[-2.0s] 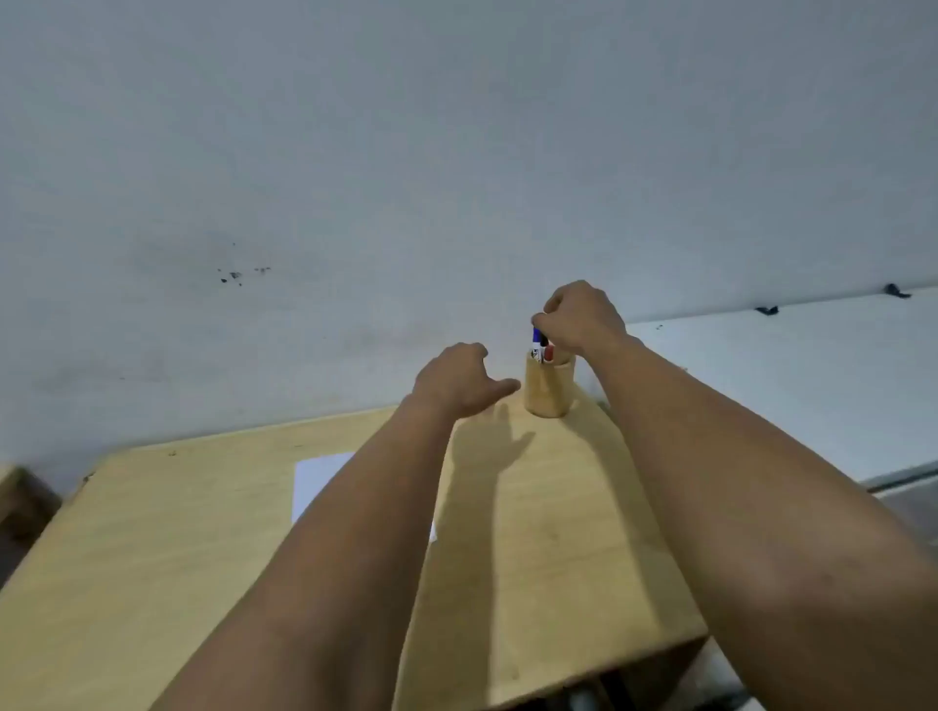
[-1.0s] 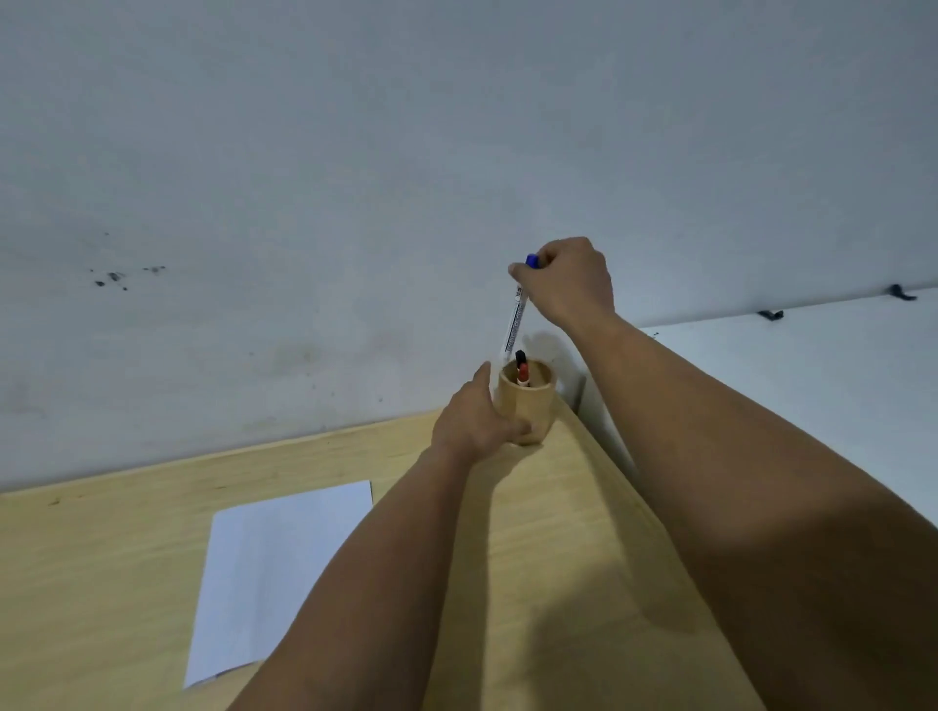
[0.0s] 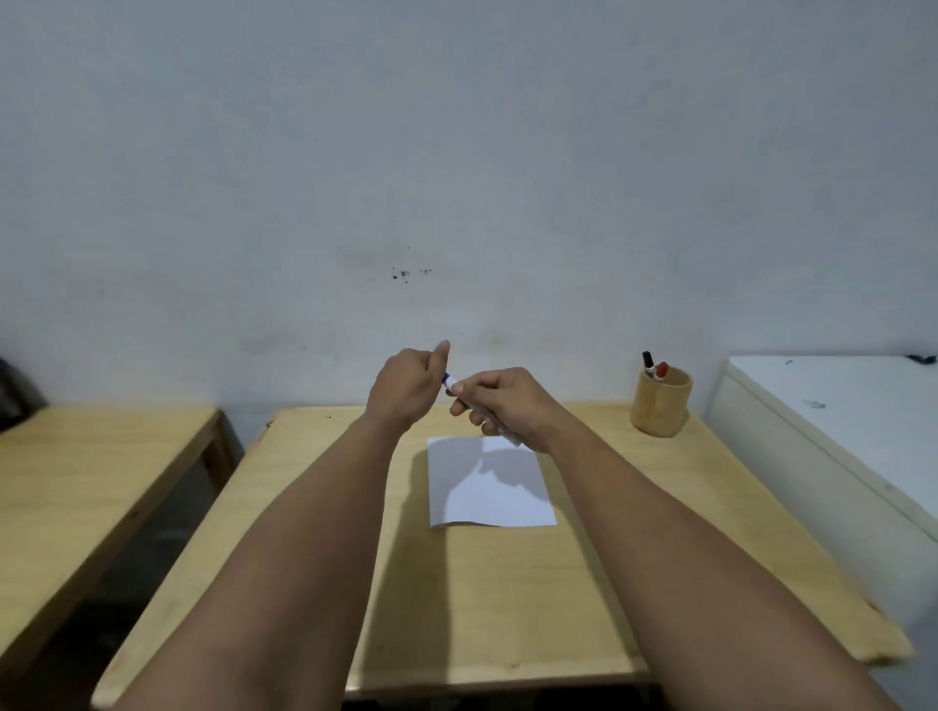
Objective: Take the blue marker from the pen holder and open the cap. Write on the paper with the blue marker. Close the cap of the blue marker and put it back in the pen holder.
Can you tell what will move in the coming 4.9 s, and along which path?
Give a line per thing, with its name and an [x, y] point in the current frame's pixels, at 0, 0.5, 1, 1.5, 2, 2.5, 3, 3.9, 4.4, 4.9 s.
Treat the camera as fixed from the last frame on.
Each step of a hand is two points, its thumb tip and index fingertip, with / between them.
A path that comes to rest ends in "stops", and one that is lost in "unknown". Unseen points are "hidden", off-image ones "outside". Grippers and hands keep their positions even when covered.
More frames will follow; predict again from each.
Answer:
blue marker: [481, 409] [505, 406] [519, 406] [485, 413] [466, 425] [466, 423] [471, 421] [469, 384] [483, 384] [687, 310]
blue marker cap: [444, 380] [428, 405] [413, 428] [401, 448] [401, 448] [401, 448] [401, 448] [418, 375] [468, 372] [687, 283]
left hand: [441, 340]/[431, 391] [413, 420]/[393, 430] [419, 434]/[390, 439] [443, 513]/[443, 485] [441, 511]/[423, 468] [445, 515]/[405, 463] [446, 511]/[408, 467] [414, 363]/[417, 369] [472, 359]/[472, 368] [624, 361]/[605, 336]
right hand: [456, 391]/[454, 404] [504, 394]/[487, 380] [492, 392]/[492, 395] [461, 399]/[453, 406] [439, 420]/[443, 436] [443, 426]/[445, 441] [446, 425]/[448, 438] [468, 392]/[470, 382] [480, 387]/[476, 380] [687, 301]/[687, 294]

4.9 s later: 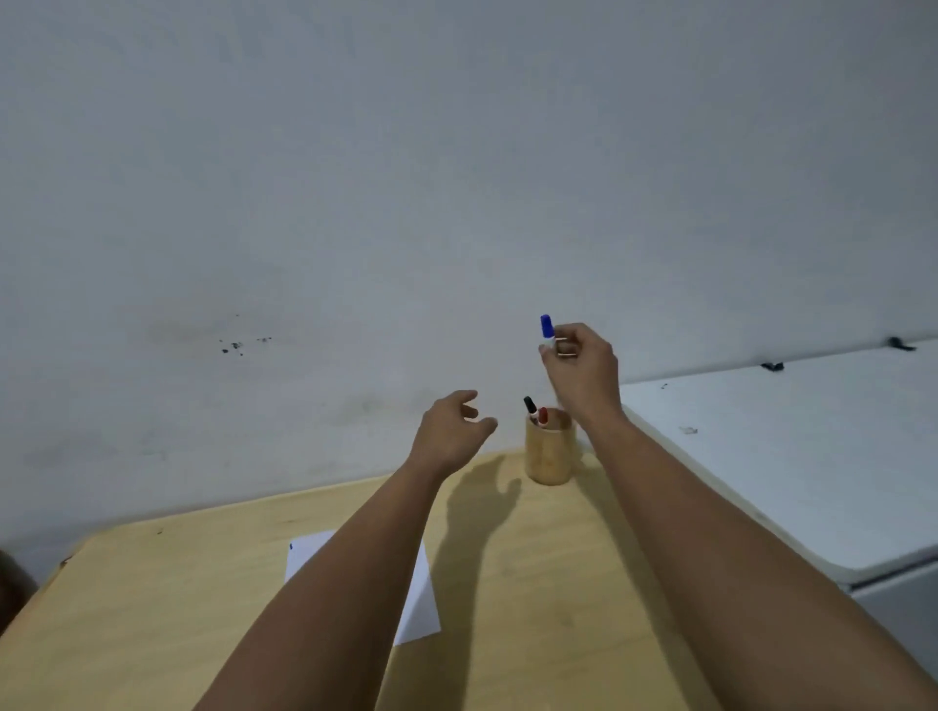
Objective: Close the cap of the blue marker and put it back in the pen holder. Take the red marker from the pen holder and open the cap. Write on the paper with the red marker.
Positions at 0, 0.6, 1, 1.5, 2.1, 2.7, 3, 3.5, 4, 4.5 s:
blue marker: [553, 352] [556, 410] [551, 417] stops
blue marker cap: [547, 325] [556, 391] [552, 393] stops
red marker: hidden hidden [551, 391] [412, 423] [335, 468] [371, 466] [348, 490] [330, 516] [328, 517] [335, 510]
red marker cap: [542, 415] [554, 384] [562, 362] [396, 410] [332, 471] [268, 534] [236, 565] stops
left hand: [493, 418]/[475, 389] [557, 447]/[536, 416] [540, 438]/[515, 399] [389, 373]/[392, 423] [218, 484]/[195, 530] [268, 549]/[231, 558] [296, 633]/[292, 587] [298, 649]/[280, 581] [298, 649]/[261, 583] [299, 646]/[265, 586]
right hand: [548, 345]/[547, 337] [538, 401]/[551, 407] [546, 366]/[553, 375] [410, 434]/[400, 420] [334, 462]/[332, 457] [354, 447]/[338, 460] [319, 474]/[315, 498] [305, 520]/[316, 540] [307, 525]/[315, 545] [311, 513]/[312, 536]

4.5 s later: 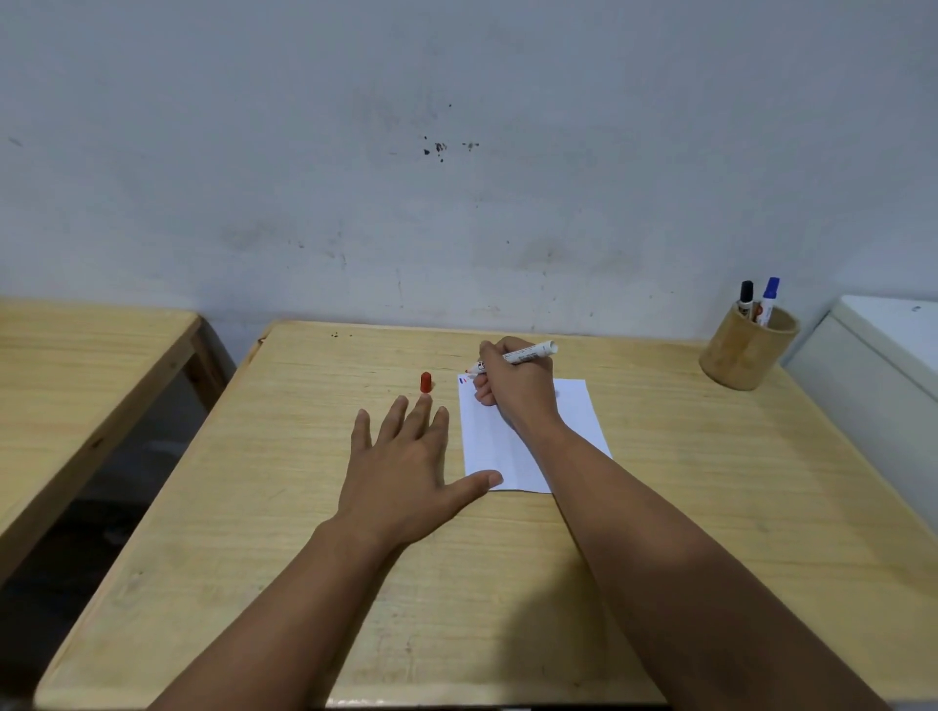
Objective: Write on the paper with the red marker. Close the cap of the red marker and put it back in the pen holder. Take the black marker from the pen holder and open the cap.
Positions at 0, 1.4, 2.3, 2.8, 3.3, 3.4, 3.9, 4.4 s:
red marker: [516, 356] [610, 316] [714, 316] [793, 281] [771, 295] [767, 298] [748, 311] [748, 311]
red marker cap: [425, 383] [512, 260] [702, 278] [805, 244] [753, 289] stops
black marker: [744, 308] [744, 308] [744, 308] [744, 308] [768, 290] [773, 286] [670, 309] [501, 326]
black marker cap: [746, 290] [746, 290] [746, 290] [746, 290] [759, 278] [799, 243] [626, 259] [406, 304]
left hand: [498, 470]/[446, 409] [508, 243]/[511, 240] [710, 278]/[715, 261] [768, 358]/[717, 301] [788, 361]/[740, 319] [777, 361]/[727, 304] [632, 206]/[616, 282] [400, 265]/[400, 319]
right hand: [485, 353]/[487, 375] [613, 300]/[587, 289] [688, 322]/[689, 310] [777, 278]/[791, 272] [754, 281]/[756, 282] [788, 246]/[789, 251] [639, 271]/[623, 281] [488, 325]/[513, 355]

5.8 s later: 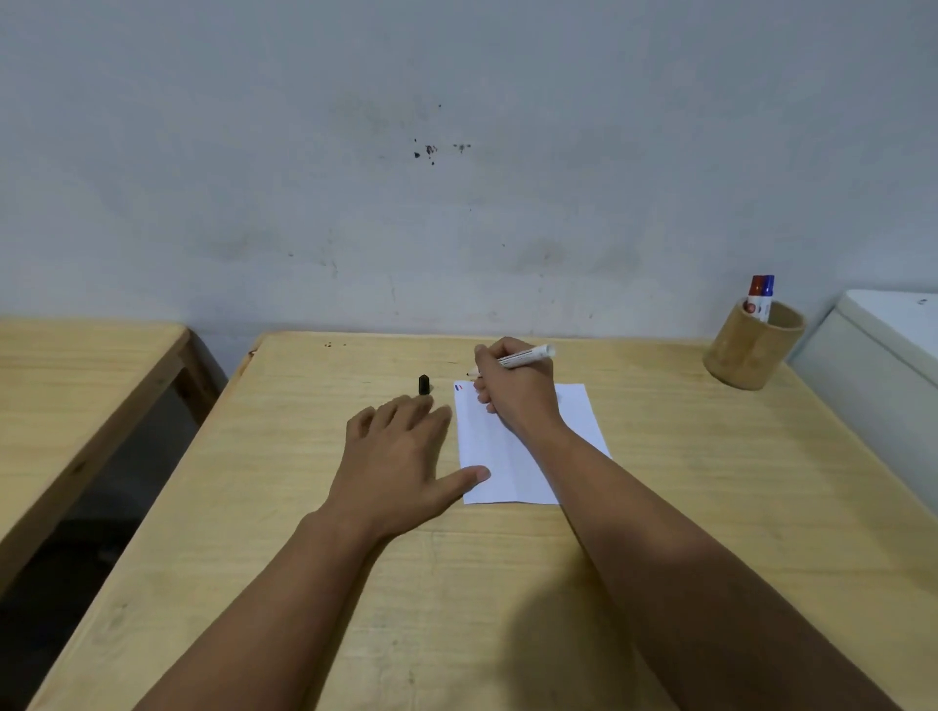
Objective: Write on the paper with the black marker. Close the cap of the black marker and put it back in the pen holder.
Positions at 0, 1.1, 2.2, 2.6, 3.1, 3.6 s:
black marker: [516, 359] [513, 350] [603, 302] [689, 293] [889, 264] hidden
black marker cap: [424, 384] [424, 384] [564, 264] [670, 269] [914, 206] hidden
left hand: [481, 465]/[449, 412] [435, 391]/[421, 350] [549, 246]/[558, 245] [657, 254]/[660, 261] [771, 336]/[716, 269] [781, 355]/[734, 305]
right hand: [481, 352]/[489, 379] [462, 331]/[484, 365] [583, 303]/[583, 289] [668, 293]/[665, 288] [876, 240]/[894, 226] [780, 287]/[790, 260]

